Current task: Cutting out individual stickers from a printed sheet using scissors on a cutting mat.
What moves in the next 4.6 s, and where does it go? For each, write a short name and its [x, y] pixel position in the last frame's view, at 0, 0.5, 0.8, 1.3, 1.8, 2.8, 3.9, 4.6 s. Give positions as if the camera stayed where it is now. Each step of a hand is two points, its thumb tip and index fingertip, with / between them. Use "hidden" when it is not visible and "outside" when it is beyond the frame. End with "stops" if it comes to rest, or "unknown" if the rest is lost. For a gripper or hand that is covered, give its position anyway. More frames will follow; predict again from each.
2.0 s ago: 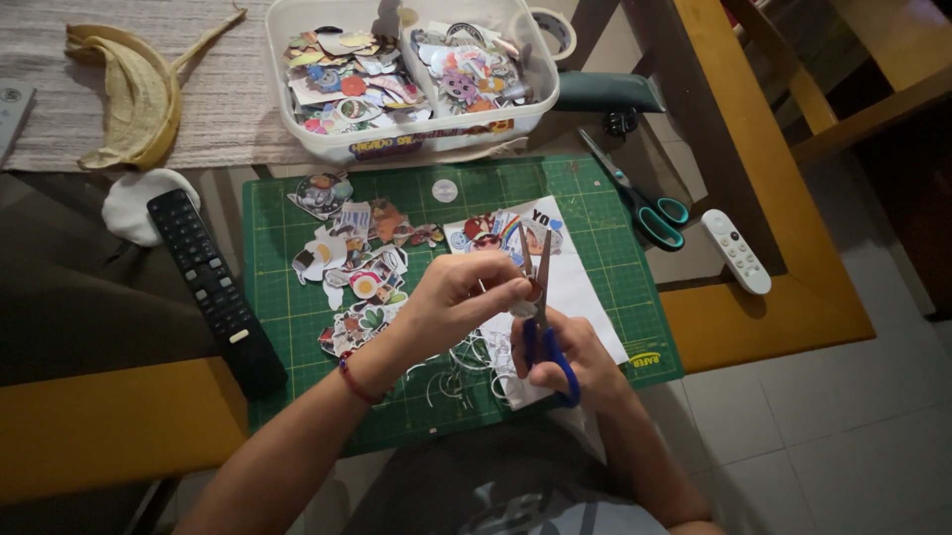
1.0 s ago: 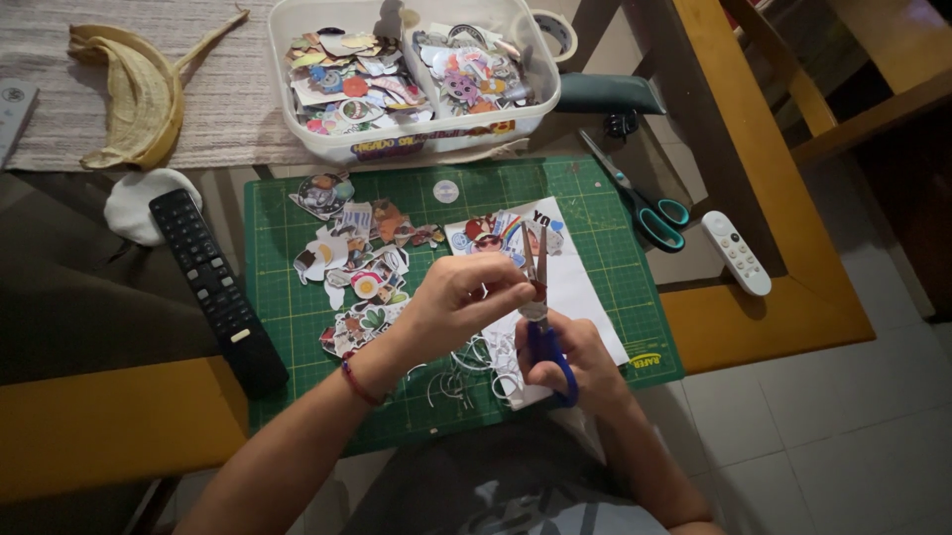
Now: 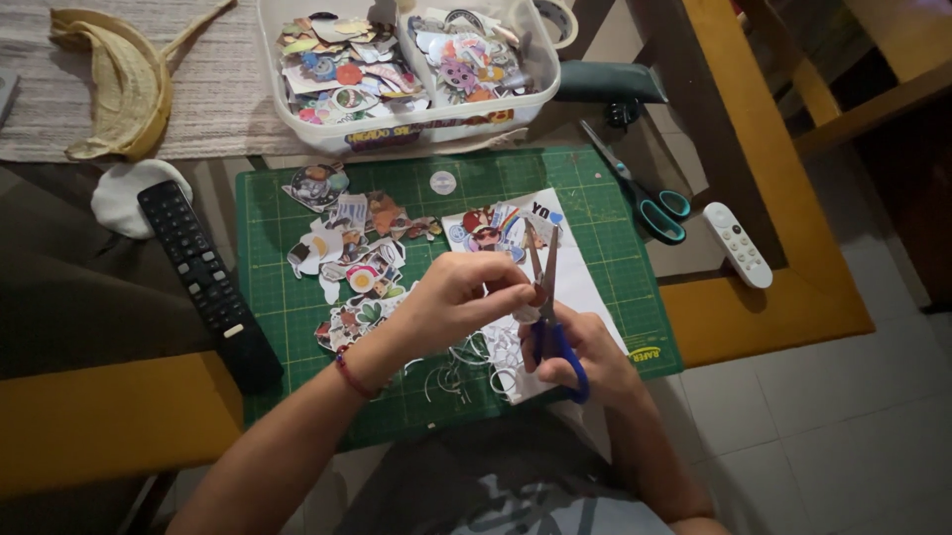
small red and grey sticker: [531, 305] [530, 303] [523, 279] [510, 263] [504, 249] [510, 241] stops
left hand: [533, 287]/[530, 299] [531, 288]/[530, 295] [524, 278]/[526, 281] [520, 270]/[516, 279] [511, 256]/[514, 279] [511, 254]/[507, 269] stops

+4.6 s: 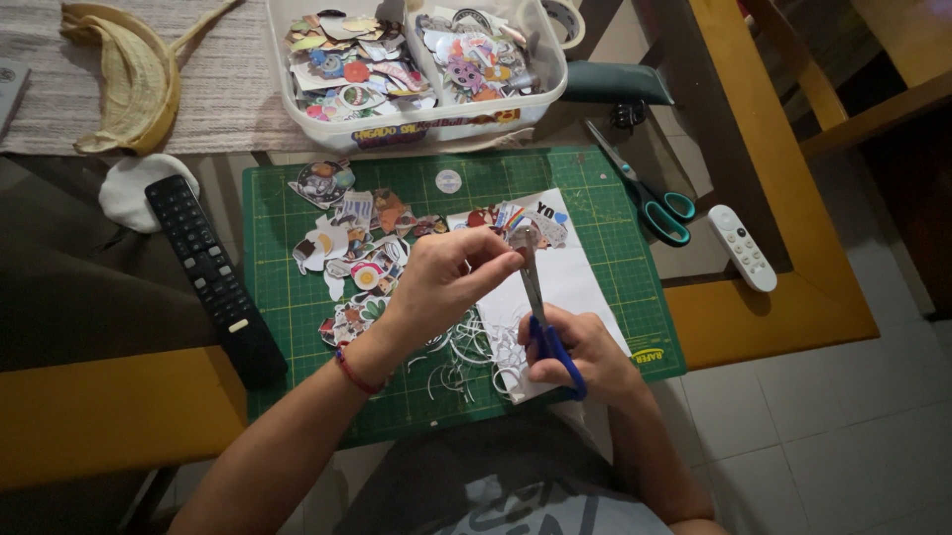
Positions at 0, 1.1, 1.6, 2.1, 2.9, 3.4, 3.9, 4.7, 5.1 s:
small red and grey sticker: [522, 242] [520, 267] [519, 272] [522, 277] [524, 254] [526, 250] [527, 256] stops
left hand: [520, 258]/[516, 267] [531, 284]/[522, 297] [534, 284]/[518, 298] [536, 289]/[524, 299] [520, 265]/[519, 278] [521, 259]/[522, 270] [523, 269]/[520, 282] [531, 275]/[516, 293] [528, 276]/[516, 290]

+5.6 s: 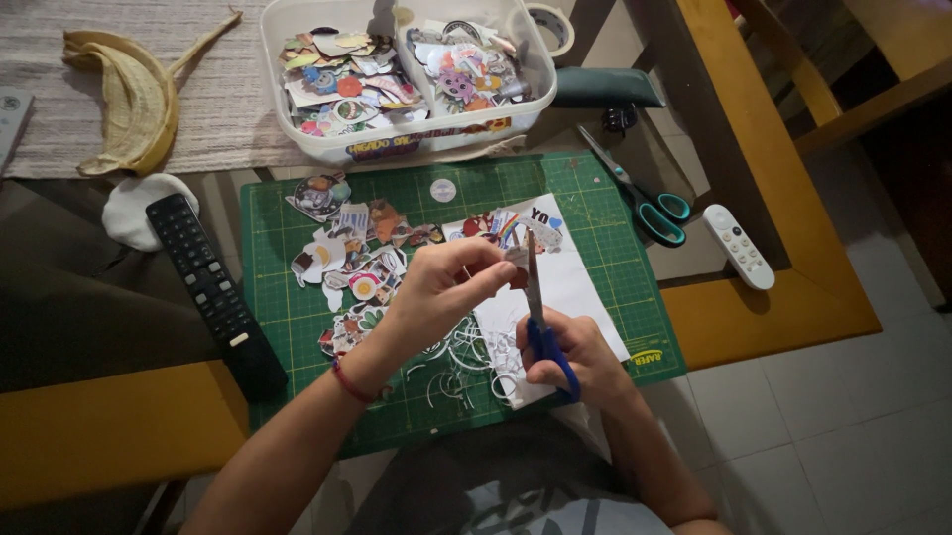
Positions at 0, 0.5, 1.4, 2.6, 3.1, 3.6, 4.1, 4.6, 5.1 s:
small red and grey sticker: [518, 266] [517, 272] [514, 274] [534, 289] [539, 288] [543, 286] [543, 286] [534, 288] [522, 286]
left hand: [516, 269]/[515, 282] [518, 270]/[515, 284] [515, 269]/[518, 286] [528, 293]/[516, 310] [527, 285]/[521, 300] [530, 291]/[530, 302] [532, 289]/[528, 304] [521, 281]/[526, 292] [515, 273]/[522, 287]

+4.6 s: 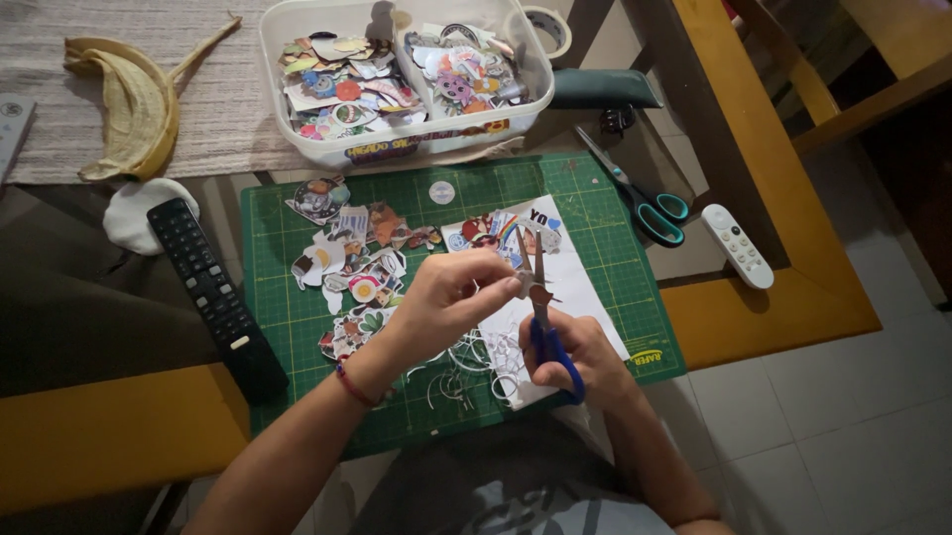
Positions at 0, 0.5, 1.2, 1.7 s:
small red and grey sticker: [533, 288] [520, 287] [513, 278] [506, 275]

